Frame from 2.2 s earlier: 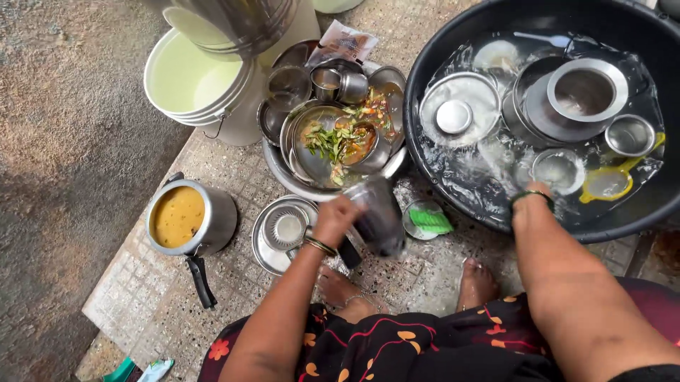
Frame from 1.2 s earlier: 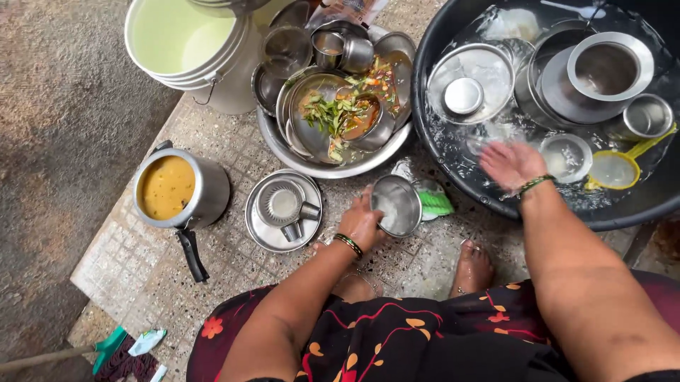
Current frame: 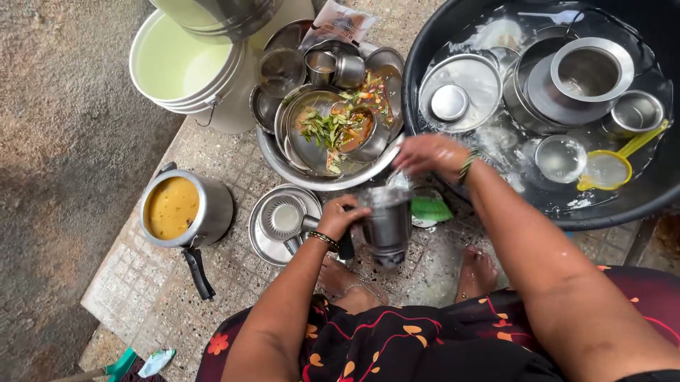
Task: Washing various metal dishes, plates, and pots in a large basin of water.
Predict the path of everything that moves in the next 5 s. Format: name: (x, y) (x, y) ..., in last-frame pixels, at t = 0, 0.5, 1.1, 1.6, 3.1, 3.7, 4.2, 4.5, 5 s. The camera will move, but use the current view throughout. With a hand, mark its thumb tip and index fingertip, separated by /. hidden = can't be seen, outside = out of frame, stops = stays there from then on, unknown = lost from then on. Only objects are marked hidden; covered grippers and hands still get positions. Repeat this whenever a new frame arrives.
steel mixer jar with black handle: (387, 223) (376, 218) (396, 213) (382, 217) (470, 58) stops
white round plate: hidden hidden hidden hidden (280, 205) (293, 224) (289, 220) (350, 200) (380, 196)
large rimmed steel plate: (285, 226) (285, 226) (285, 226) (285, 226) (353, 217) (365, 230) stops
perforated steel strainer bowl: (284, 216) (284, 216) (284, 216) (284, 216) (349, 208) (350, 218) stops
left hand: (368, 214)/(358, 216) (345, 192)/(354, 213) (378, 240)/(376, 226) (348, 193)/(355, 203) (384, 236)/(390, 232) (330, 233)/(327, 231) (323, 224)/(322, 226) (358, 193)/(352, 185) (358, 173)/(362, 176)
right hand: (407, 154)/(396, 158) (503, 139)/(491, 142) (476, 148)/(459, 159) (405, 175)/(396, 165) (526, 73)/(563, 51) (467, 145)/(479, 131) (513, 158)/(507, 161) (500, 140)/(485, 148) (506, 145)/(498, 148)

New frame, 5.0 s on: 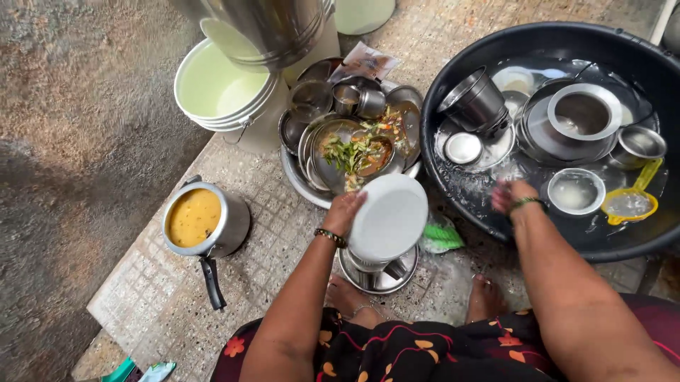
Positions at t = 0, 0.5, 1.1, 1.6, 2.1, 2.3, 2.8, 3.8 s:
white round plate: (388, 218) (387, 200) (497, 185) (483, 191) stops
perforated steel strainer bowl: (369, 261) (369, 261) (369, 261) (369, 261) (369, 261) (369, 261) (369, 261) (370, 233)
small steel cup: (395, 270) (395, 270) (395, 270) (390, 260) (389, 211) (388, 206) (396, 205) (567, 172)
left hand: (366, 196)/(370, 199) (384, 244)/(391, 241) (386, 265)/(369, 249) (391, 270)/(385, 271) (382, 201)/(390, 207) (379, 198)/(389, 203) (396, 227)/(392, 190) (376, 242)/(375, 235)
right hand: (502, 177)/(494, 179) (417, 239)/(411, 226) (489, 169)/(493, 156) (481, 193)/(474, 194) (415, 185)/(407, 197) (444, 161)/(439, 166) (444, 181)/(430, 190) (501, 191)/(492, 191)

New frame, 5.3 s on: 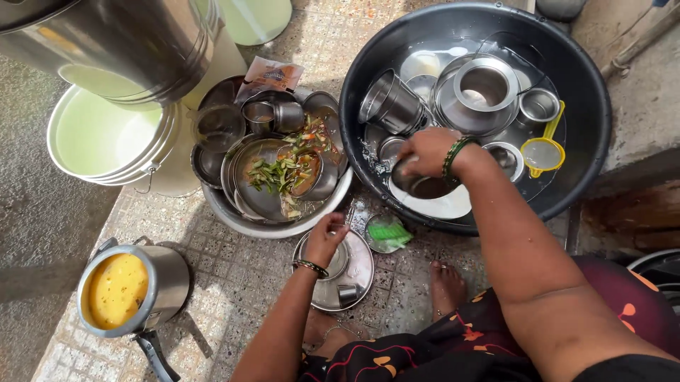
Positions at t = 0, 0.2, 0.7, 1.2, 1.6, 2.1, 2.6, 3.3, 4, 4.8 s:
large rimmed steel plate: (334, 268) (334, 268) (334, 268) (334, 268) (334, 268) (334, 268) (334, 268) (330, 245) (333, 234) (335, 237)
perforated steel strainer bowl: (425, 178) (444, 184) (491, 199) stops
small steel cup: (347, 293) (347, 293) (347, 293) (347, 293) (347, 293) (352, 259) (338, 205) (541, 95) (549, 106) (549, 106)
small shallow steel dish: (331, 258) (328, 247) (322, 254) (344, 211) (410, 193) (493, 170) stops
left hand: (347, 231)/(341, 221) (340, 269)/(334, 256) (328, 278)/(330, 264) (327, 199)/(330, 198) (351, 261)/(343, 256) (345, 271)/(343, 270) (339, 225)/(337, 224) (348, 293)/(345, 288) (309, 211)/(314, 218) (332, 274)/(339, 270)
right hand: (406, 175)/(400, 162) (452, 159)/(461, 151) (453, 169)/(448, 172) (349, 192)/(348, 182) (427, 151)/(427, 139) (425, 166)/(423, 167) (348, 213)/(348, 212) (530, 104)/(519, 107) (353, 173)/(346, 187) (353, 212)/(358, 221)

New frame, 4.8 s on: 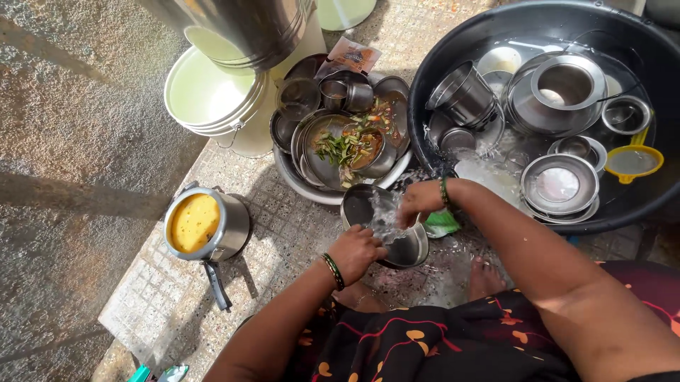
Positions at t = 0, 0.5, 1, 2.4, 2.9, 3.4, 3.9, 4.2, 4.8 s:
large rimmed steel plate: (384, 225) (361, 245) (429, 214) (514, 178) (529, 147) (509, 189) (510, 192) (512, 175) (451, 146)
left hand: (372, 263)/(379, 261) (357, 246)/(351, 228) (398, 253)/(399, 249) (390, 253)/(398, 226) (394, 269)/(403, 233) (417, 271)/(425, 234) (426, 272)/(436, 237) (504, 226)/(531, 210) (464, 197)/(490, 183)
right hand: (401, 208)/(403, 219) (567, 191)/(564, 180) (482, 178)/(470, 186) (541, 168)/(550, 151) (571, 147)/(582, 106) (552, 184)/(566, 169) (561, 184)/(566, 174) (564, 172)/(562, 166) (487, 156)/(496, 143)

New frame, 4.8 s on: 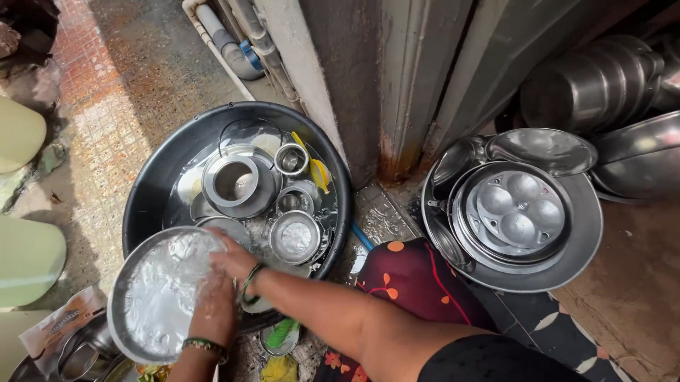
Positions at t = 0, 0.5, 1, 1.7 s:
large rimmed steel plate: (173, 294) (176, 301) (138, 315) (167, 311)
left hand: (234, 302)/(238, 269) (236, 303)/(234, 273) (220, 313)/(229, 287) (220, 320)/(225, 285)
right hand: (222, 249)/(218, 231) (213, 255)/(199, 239) (196, 259)/(191, 240) (192, 258)/(178, 242)

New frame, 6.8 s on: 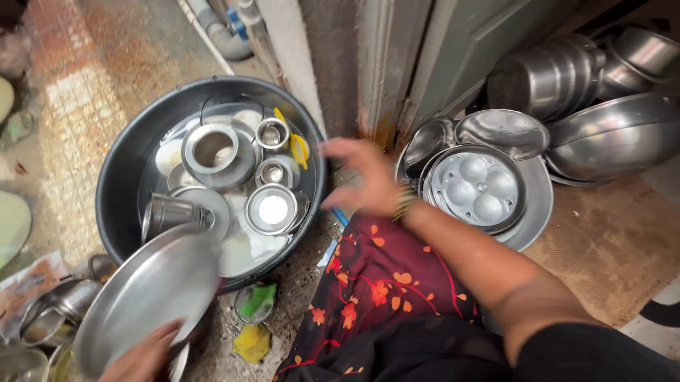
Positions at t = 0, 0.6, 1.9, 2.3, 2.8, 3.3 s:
steel mixer jar with black handle: (170, 215) (170, 215) (170, 215) (171, 203) (242, 210) (235, 223)
right hand: (335, 204)/(330, 154) (473, 183)/(468, 163) (237, 208)/(227, 186) (201, 212)/(199, 210) (271, 242)/(263, 231) (274, 253)/(260, 239)

